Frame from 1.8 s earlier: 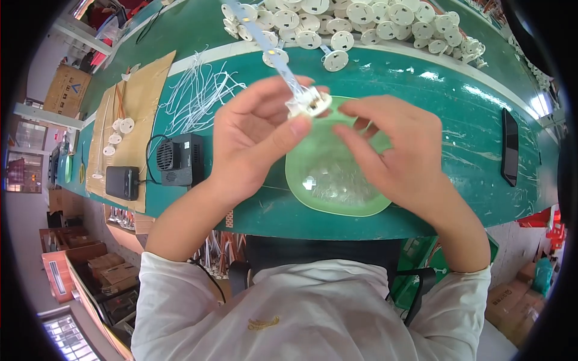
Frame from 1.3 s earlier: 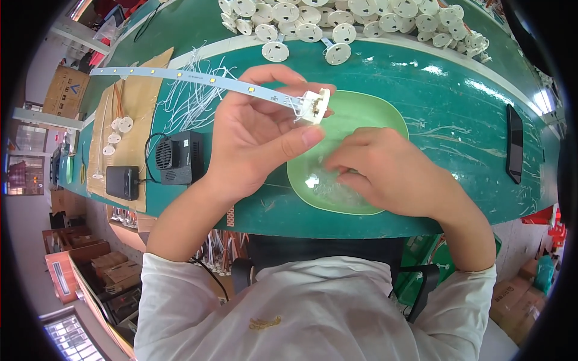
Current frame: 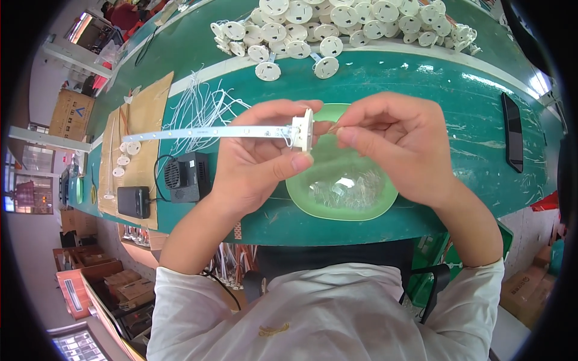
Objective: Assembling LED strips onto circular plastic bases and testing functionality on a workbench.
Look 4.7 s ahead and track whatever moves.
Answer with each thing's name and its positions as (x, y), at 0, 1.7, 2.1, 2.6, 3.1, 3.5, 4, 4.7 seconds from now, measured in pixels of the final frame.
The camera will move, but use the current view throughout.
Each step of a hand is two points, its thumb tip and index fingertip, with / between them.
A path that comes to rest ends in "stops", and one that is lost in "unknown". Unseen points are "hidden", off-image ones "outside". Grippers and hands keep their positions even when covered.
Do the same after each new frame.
LED strip with round white base: (221, 132) (96, 83) (107, 133) (114, 155) stops
LED strip with round white base: hidden hidden hidden hidden hidden hidden (247, 42) (304, 64)
left hand: (307, 163)/(302, 102) (154, 93)/(159, 67) (129, 133)/(122, 129) (353, 317)/(368, 300) (330, 251)/(333, 237) (301, 123)/(285, 127) (289, 94)/(296, 110) (229, 31)/(249, 50)
right hand: (347, 138)/(340, 126) (359, 141)/(353, 129) (337, 139)/(335, 138) (340, 152)/(340, 153) (370, 85)/(365, 72) (253, 28)/(246, 16) (290, 75)/(280, 55) (384, 122)/(381, 104)

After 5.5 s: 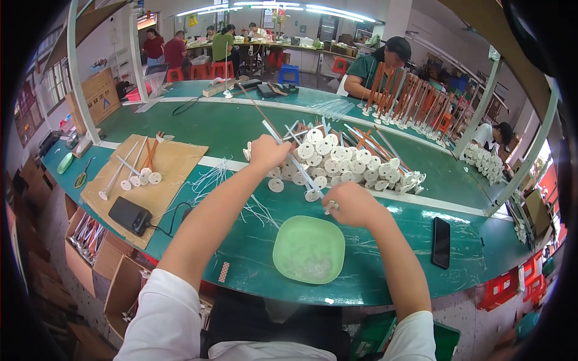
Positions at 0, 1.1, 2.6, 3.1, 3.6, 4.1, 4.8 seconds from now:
LED strip with round white base: (298, 166) (348, 141) (294, 182) (275, 170) (271, 192) (277, 195) (267, 185)
LED strip with round white base: (262, 116) (244, 127) stops
left hand: (291, 145)/(284, 156) (328, 219)/(338, 205) (308, 212)/(318, 207) (304, 212)/(304, 202) (299, 227)/(304, 200) (295, 239)/(301, 210) (299, 241)/(302, 215)
right hand: (335, 208)/(330, 203) (334, 184)/(331, 181) (324, 218)/(323, 211) (321, 254)/(313, 248) (320, 229)/(320, 222) (316, 234)/(316, 228) (320, 237)/(317, 228)

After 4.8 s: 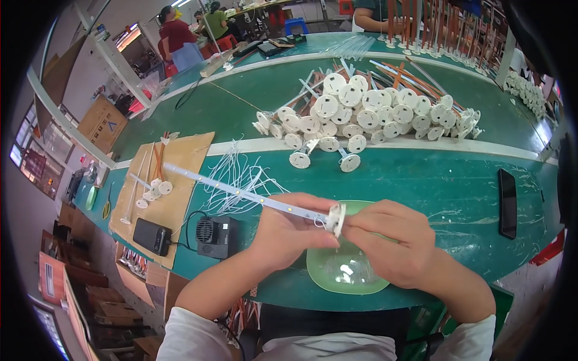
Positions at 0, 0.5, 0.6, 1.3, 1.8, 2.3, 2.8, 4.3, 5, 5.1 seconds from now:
LED strip with round white base: (253, 197) (261, 203) (262, 203) (139, 121) (137, 157) (138, 182) stops
LED strip with round white base: (239, 99) (239, 99) (239, 99) (239, 99) (239, 99) (249, 96) (321, 77) (334, 111) (339, 142) (307, 135)
left hand: (334, 244)/(334, 202) (335, 247)/(336, 205) (336, 247)/(334, 205) (175, 161)/(174, 164) (146, 181)/(136, 178) (253, 83)/(256, 89) (328, 69)/(322, 63) (356, 239)/(363, 205) (344, 221)/(353, 198) (345, 223)/(357, 200)
right hand: (363, 236)/(355, 228) (364, 230)/(361, 228) (366, 230)/(363, 228) (375, 265)/(364, 246) (355, 237)/(353, 230) (351, 246)/(352, 241) (367, 200)/(376, 161) (368, 228)/(367, 221) (362, 222)/(358, 213) (362, 219)/(359, 210)

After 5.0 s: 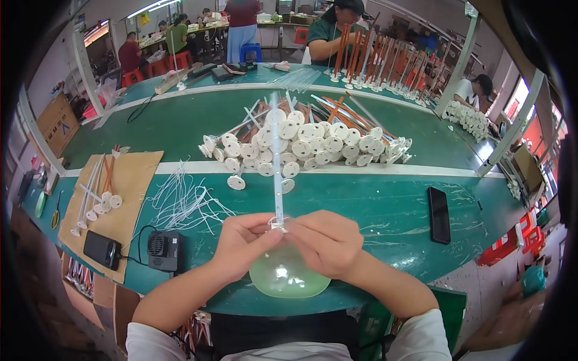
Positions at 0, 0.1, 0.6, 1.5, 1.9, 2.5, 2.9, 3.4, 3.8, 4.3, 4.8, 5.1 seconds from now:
LED strip with round white base: (277, 167) (252, 161) (219, 158) (226, 163) (225, 159) (220, 168) (221, 189) (241, 220) (233, 221) (253, 210) (256, 211) (249, 214)
left hand: (281, 234)/(288, 215) (282, 236)/(291, 217) (276, 225)/(276, 197) (278, 226)/(279, 200) (282, 228)/(284, 200) (270, 219)/(276, 194) (267, 222)/(267, 186) (272, 237)/(276, 200) (278, 246)/(278, 206) (263, 238)/(275, 205) (268, 247)/(280, 207) (276, 246)/(279, 206)
right hand: (296, 234)/(292, 225) (296, 232)/(293, 223) (302, 266)/(297, 262) (291, 263)/(292, 258) (294, 260)/(291, 255) (293, 241)/(287, 240) (292, 243)/(288, 238) (297, 235)/(296, 230) (300, 238)/(296, 232) (289, 241)/(286, 233) (298, 252)/(293, 237) (296, 247)/(290, 237)

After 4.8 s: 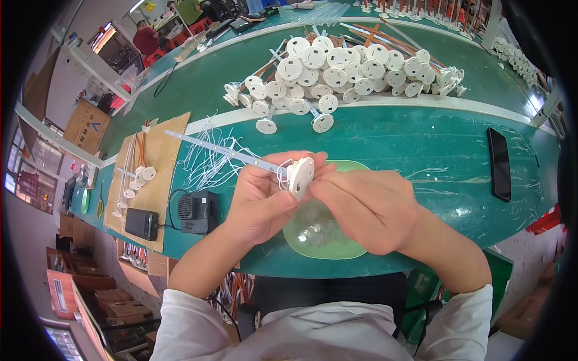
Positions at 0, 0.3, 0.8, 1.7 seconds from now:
LED strip with round white base: (237, 155) (231, 159) (216, 155) hidden
left hand: (290, 200)/(308, 148) (299, 199)/(308, 146) (299, 202)/(307, 149) (162, 127)/(154, 123)
right hand: (333, 204)/(323, 185) (330, 197)/(320, 185) (334, 190)/(317, 187) (324, 195)/(324, 194)

